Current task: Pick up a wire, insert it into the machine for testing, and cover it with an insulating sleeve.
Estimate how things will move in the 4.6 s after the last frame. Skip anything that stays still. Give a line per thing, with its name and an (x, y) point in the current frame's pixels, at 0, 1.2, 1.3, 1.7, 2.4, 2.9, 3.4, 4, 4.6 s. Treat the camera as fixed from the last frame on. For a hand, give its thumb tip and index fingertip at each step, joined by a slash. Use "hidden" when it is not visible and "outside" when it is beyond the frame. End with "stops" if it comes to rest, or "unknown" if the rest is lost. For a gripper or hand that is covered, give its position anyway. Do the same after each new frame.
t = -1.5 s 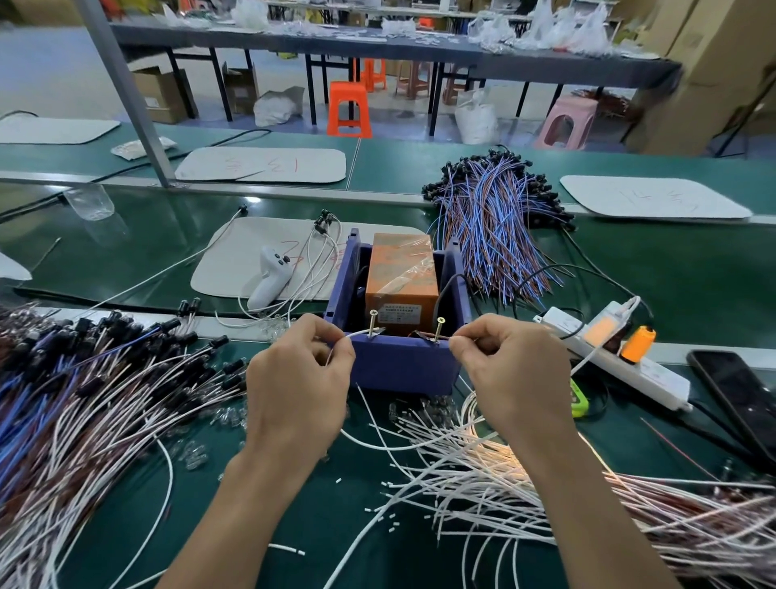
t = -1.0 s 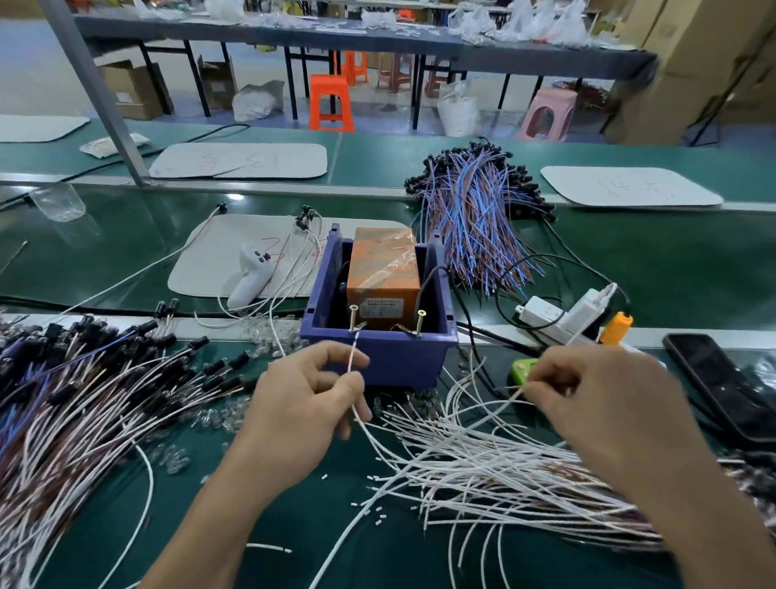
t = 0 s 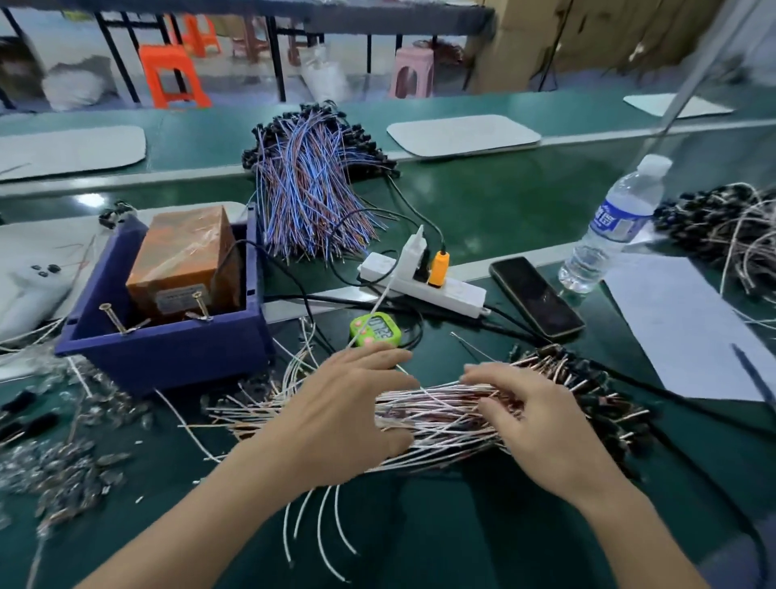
white and brown wire with black socket: hidden hidden hidden hidden hidden outside outside (108, 420) (181, 383)
left hand: (413, 432)/(427, 372) (398, 398)/(394, 405) (388, 396)/(396, 381) (160, 414)/(178, 418) outside outside outside (56, 423)/(62, 424) (149, 390)/(160, 387)
right hand: (479, 404)/(459, 384) (525, 399)/(495, 368) (465, 407)/(430, 382) (200, 412)/(172, 427) outside outside outside (198, 440)/(112, 444) (216, 382)/(201, 395)

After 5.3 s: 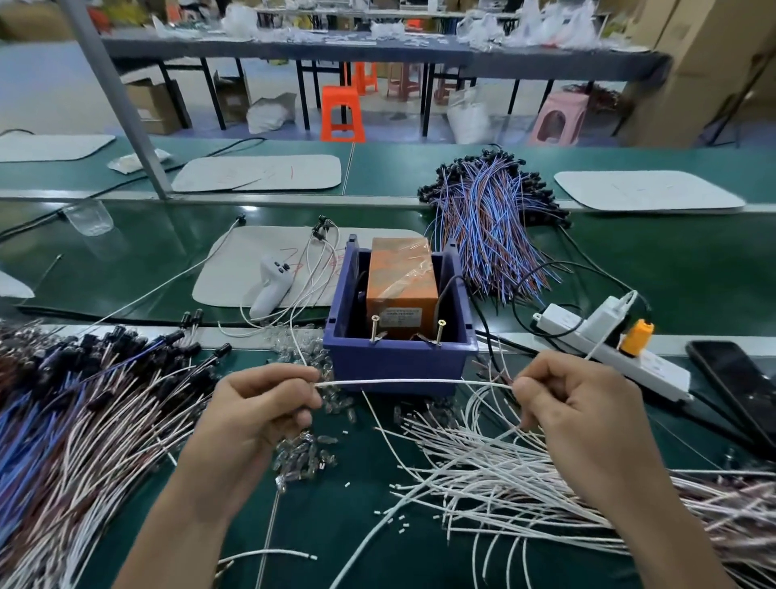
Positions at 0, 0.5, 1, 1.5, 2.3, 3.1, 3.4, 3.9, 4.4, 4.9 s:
white and brown wire with black socket: (418, 381) (407, 415) (388, 463) (398, 530) (395, 531) (394, 460) (395, 456) (385, 499) (385, 523) (391, 479)
left hand: (316, 402)/(317, 385) (286, 364)/(294, 360) (206, 341)/(228, 354) (367, 399)/(385, 367) (387, 404)/(397, 408) (340, 348)/(344, 341) (334, 352)/(339, 340) (347, 374)/(354, 377) (364, 388)/(365, 391) (339, 350)/(346, 339)
right hand: (514, 383)/(515, 405) (481, 407)/(481, 422) (545, 388)/(539, 394) (447, 378)/(449, 364) (446, 377)/(446, 398) (469, 369)/(471, 381) (468, 369)/(468, 385) (424, 372)/(420, 351) (425, 377)/(427, 396) (413, 399)/(433, 421)

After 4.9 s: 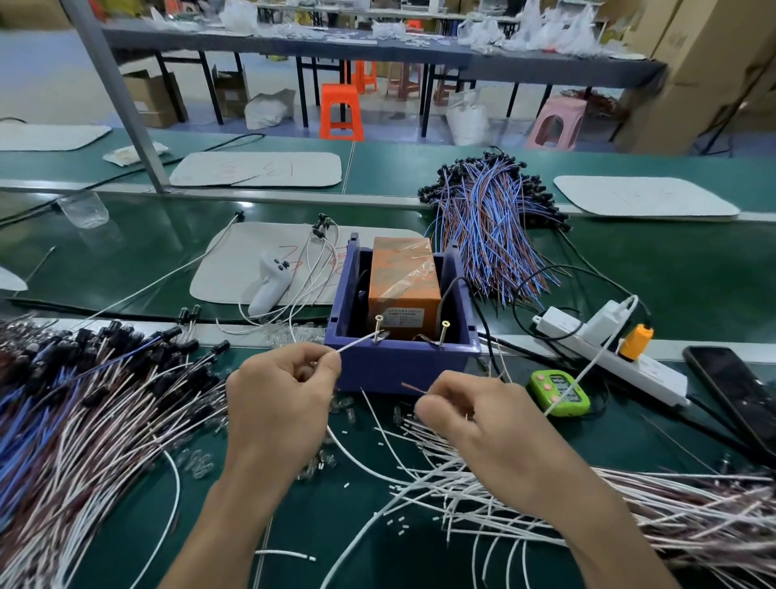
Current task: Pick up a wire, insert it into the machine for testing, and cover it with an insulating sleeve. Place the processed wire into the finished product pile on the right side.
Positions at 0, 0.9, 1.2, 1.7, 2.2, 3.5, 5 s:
white and brown wire with black socket: (394, 481) (401, 454) (403, 453) (534, 470) (603, 493) (551, 532) hidden
left hand: (341, 349)/(350, 338) (333, 351)/(342, 355) (334, 352)/(340, 343) (448, 421)/(459, 431) (519, 450)/(527, 465) (505, 433)/(519, 456) (707, 556)/(696, 492)
right hand: (417, 401)/(435, 423) (468, 342)/(470, 360) (467, 338)/(468, 356) (629, 434)/(642, 454) (679, 475)/(677, 485) (640, 474)/(579, 450) (723, 546)/(717, 486)

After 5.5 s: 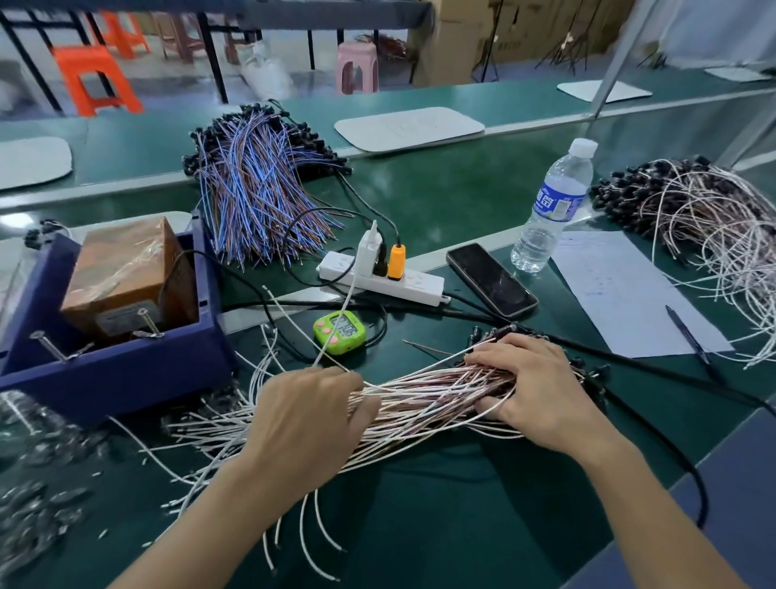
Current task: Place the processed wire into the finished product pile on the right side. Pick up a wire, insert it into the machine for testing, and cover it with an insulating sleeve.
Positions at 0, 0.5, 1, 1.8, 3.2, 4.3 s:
white and brown wire with black socket: hidden hidden hidden outside outside (92, 416)
left hand: (376, 392)/(356, 398) (401, 426)/(397, 375) (338, 435)/(331, 389) outside outside outside
right hand: (469, 403)/(462, 355) (408, 439)/(381, 361) (401, 435)/(381, 383) outside outside (161, 374)/(184, 406)

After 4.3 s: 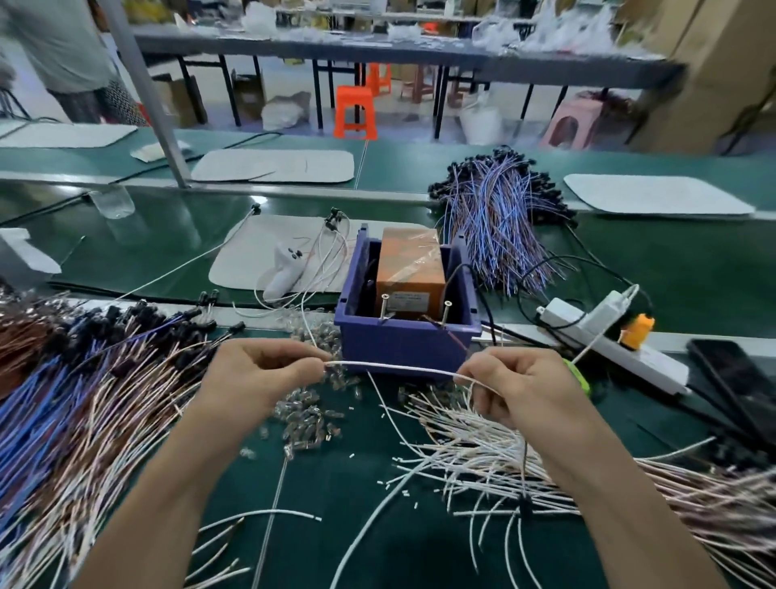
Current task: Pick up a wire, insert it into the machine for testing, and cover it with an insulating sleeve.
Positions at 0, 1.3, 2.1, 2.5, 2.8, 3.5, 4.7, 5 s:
white and brown wire with black socket: (406, 368) (404, 369) (402, 473) (412, 418) (412, 417) (415, 417) (420, 411) (423, 454)
left hand: (324, 372)/(331, 358) (312, 345)/(330, 331) (357, 358)/(362, 362) (352, 324)/(356, 330) (347, 318)/(352, 328) (349, 320)/(352, 330) (339, 320)/(344, 331) (381, 350)/(388, 354)
right hand: (465, 358)/(460, 389) (462, 371)/(451, 378) (471, 352)/(480, 359) (464, 338)/(471, 342) (470, 336)/(475, 341) (463, 322)/(467, 328) (464, 314)/(475, 323) (468, 331)/(479, 339)

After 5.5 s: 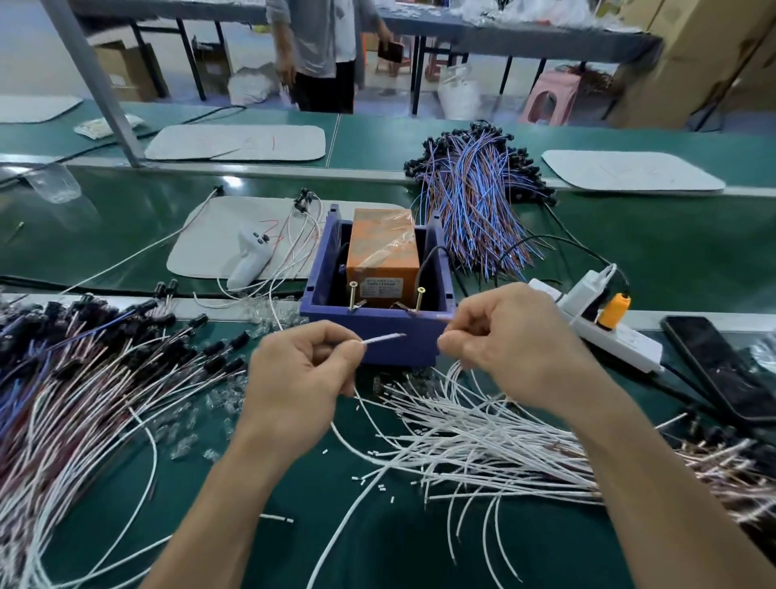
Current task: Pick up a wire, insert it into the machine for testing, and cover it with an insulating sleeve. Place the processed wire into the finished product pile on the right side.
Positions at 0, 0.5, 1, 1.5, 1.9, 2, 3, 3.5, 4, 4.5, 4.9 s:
white and brown wire with black socket: (406, 469) (392, 435) (394, 422) (399, 421) (404, 444) (427, 450) hidden hidden hidden hidden hidden
left hand: (360, 343)/(366, 350) (314, 309)/(322, 322) (319, 317)/(328, 314) (322, 319)/(333, 315) (329, 335)/(335, 335) (359, 357)/(362, 359) (510, 433)/(504, 413) (581, 455)/(563, 444) (632, 510)/(660, 440) (619, 481)/(619, 428) (568, 458)/(574, 419)
right hand: (438, 341)/(452, 354) (457, 319)/(455, 334) (439, 320)/(444, 328) (443, 310)/(447, 321) (462, 341)/(470, 352) (499, 350)/(509, 361) (616, 464)/(611, 462) outside/(734, 457) (772, 462)/(770, 461) (611, 529)/(608, 412) (616, 478)/(613, 443)

